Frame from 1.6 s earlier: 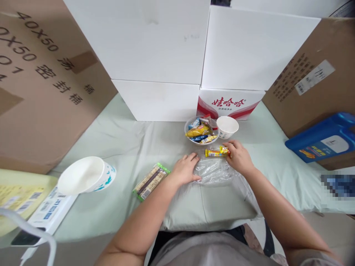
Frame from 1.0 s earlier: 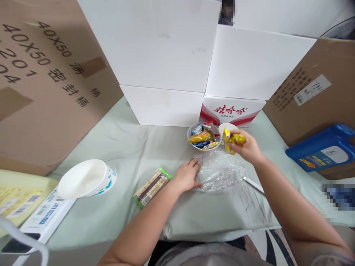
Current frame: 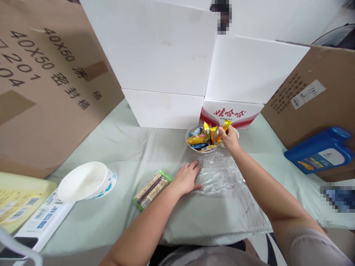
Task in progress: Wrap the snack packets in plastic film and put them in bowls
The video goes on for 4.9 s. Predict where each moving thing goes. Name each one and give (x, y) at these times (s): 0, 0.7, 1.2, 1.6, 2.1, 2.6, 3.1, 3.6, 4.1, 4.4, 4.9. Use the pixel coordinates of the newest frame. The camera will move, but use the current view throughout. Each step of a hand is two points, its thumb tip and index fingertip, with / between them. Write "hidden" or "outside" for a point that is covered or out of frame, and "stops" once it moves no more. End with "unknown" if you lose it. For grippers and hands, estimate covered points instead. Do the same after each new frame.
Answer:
yellow snack bar: (224, 130) (216, 137) (217, 172) (219, 173) (178, 141) (189, 135) stops
clear plastic film sheet: (219, 175) (219, 175) (219, 175) (219, 175) (219, 175) (219, 175) (217, 185) (223, 198) (222, 199) (220, 197) (215, 195)
left hand: (201, 188)/(202, 167) (201, 187)/(202, 167) (199, 188)/(193, 168) (216, 185)/(215, 175) (177, 148)/(175, 142) (193, 136)/(192, 133) (196, 213)/(199, 198) (195, 225)/(201, 227) (190, 198)/(188, 197) (186, 190)/(184, 183) (181, 189)/(180, 187)
right hand: (219, 127)/(220, 130) (216, 143)/(217, 134) (234, 194)/(229, 192) (229, 181)/(224, 179) (223, 182)/(219, 183) (223, 182)/(220, 183) (226, 208)/(223, 192) (228, 243)/(222, 201) (234, 211)/(234, 209) (236, 193)/(235, 187) (231, 186)/(231, 176)

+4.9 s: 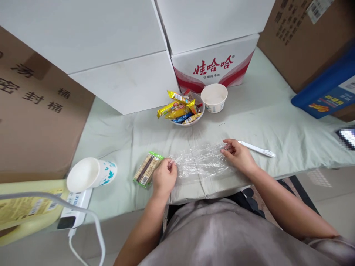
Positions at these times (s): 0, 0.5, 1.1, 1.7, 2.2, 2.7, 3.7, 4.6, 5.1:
clear plastic film sheet: (201, 163) (200, 163) (209, 162) (203, 163) (203, 163) (202, 159) (197, 166) (204, 165) (204, 167)
left hand: (174, 163)/(173, 162) (174, 159)/(172, 158) (200, 172)/(202, 159) (189, 185)/(188, 172) (174, 179)/(177, 179) (175, 158)/(175, 157) (218, 188)/(217, 171) (201, 162)/(193, 149) (200, 162)/(198, 149)
right hand: (223, 151)/(223, 142) (226, 149)/(222, 142) (234, 149)/(229, 140) (228, 184)/(222, 164) (235, 181)/(232, 175) (230, 152)/(229, 151) (228, 174)/(230, 170) (213, 179)/(208, 157) (213, 169)/(205, 164)

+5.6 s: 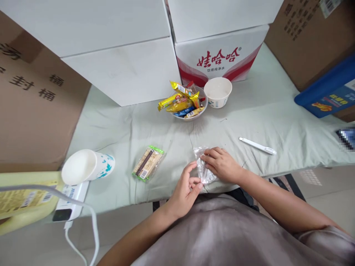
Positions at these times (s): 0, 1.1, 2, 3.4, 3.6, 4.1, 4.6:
clear plastic film sheet: (204, 166) (203, 157) (193, 158) (215, 93) stops
green-edged biscuit packet: (148, 163) (148, 163) (148, 163) (148, 163) (148, 163) (158, 155) (199, 152)
clear plastic film sheet: (149, 165) (149, 165) (149, 165) (149, 165) (149, 165) (159, 157) (200, 152)
white utility knife: (258, 146) (258, 146) (258, 146) (258, 146) (258, 146) (256, 147) (240, 152)
left hand: (201, 183)/(198, 166) (196, 155)/(197, 155) (183, 150)/(185, 150) (185, 149)/(186, 150) (187, 152)/(187, 151) (161, 160)/(158, 148) (195, 142)/(195, 140)
right hand: (206, 166)/(201, 158) (210, 159)/(212, 161) (201, 158)/(195, 158) (212, 95)/(214, 97) (217, 96)/(216, 94) (254, 148)/(249, 142) (240, 151)/(234, 146)

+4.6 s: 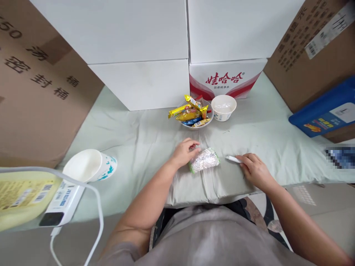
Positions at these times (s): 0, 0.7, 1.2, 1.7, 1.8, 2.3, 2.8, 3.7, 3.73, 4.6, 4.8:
green-edged biscuit packet: (204, 160) (204, 161) (202, 162) (203, 158) (209, 153) (214, 151) (208, 155) (208, 151) (206, 150) (237, 104) (217, 93)
clear plastic film sheet: (204, 160) (203, 161) (199, 163) (205, 155) (207, 151) (205, 150) (197, 161) (206, 167) stops
left hand: (200, 150)/(200, 148) (201, 162)/(202, 159) (199, 161)/(200, 161) (196, 152)/(195, 153) (190, 145)/(188, 147) (181, 145)/(185, 142) (183, 144)/(184, 145) (201, 159)/(206, 150) (200, 157)/(205, 150) (202, 164)/(204, 151) (201, 164)/(203, 153)
right hand: (242, 162)/(235, 157) (245, 160)/(242, 158) (205, 166)/(204, 163) (227, 152)/(228, 154) (235, 148)/(236, 151) (235, 153)/(234, 147) (213, 178)/(211, 181) (227, 156)/(225, 149) (223, 158)/(221, 150) (228, 115)/(231, 107) (214, 105)/(217, 95)

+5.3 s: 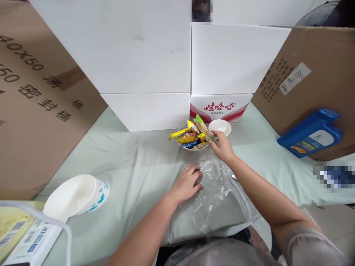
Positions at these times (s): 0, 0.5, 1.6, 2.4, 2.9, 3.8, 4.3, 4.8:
clear plastic film sheet: (210, 192) (198, 195) (205, 199) (204, 187) (202, 187) (207, 185) (201, 185) (202, 185)
left hand: (201, 186)/(203, 176) (175, 164)/(172, 157) (174, 232)/(179, 235) (175, 181)/(172, 180) (171, 183)/(166, 174) (190, 191)/(193, 177) (174, 201)/(172, 188) (165, 191)/(168, 189)
right hand: (210, 142)/(209, 133) (211, 204)/(207, 186) (234, 223)/(225, 221) (222, 175)/(221, 171) (222, 172)/(220, 168) (220, 168)/(219, 164) (223, 205)/(217, 186) (231, 184)/(227, 183)

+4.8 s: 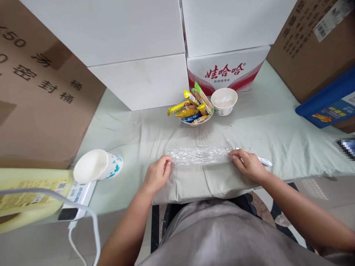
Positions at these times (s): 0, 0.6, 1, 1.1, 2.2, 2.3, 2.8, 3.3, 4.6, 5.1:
clear plastic film sheet: (200, 156) (198, 149) (200, 148) (199, 150) (207, 154) (206, 153) (202, 155) (207, 152) (210, 155) (208, 151)
left hand: (168, 163)/(171, 161) (176, 153)/(175, 148) (193, 166)/(190, 151) (192, 164)/(189, 153) (207, 178)/(204, 155) (207, 176)/(208, 158) (204, 168)/(206, 159) (200, 152)/(200, 153) (204, 157)/(209, 152) (202, 154)/(206, 145)
right hand: (233, 157)/(229, 156) (217, 146)/(218, 139) (213, 159)/(215, 142) (214, 165)/(215, 147) (205, 142)/(200, 140) (202, 140)/(198, 138) (198, 142)/(197, 139) (207, 135)/(210, 132) (211, 148)/(213, 148) (212, 154)/(208, 153)

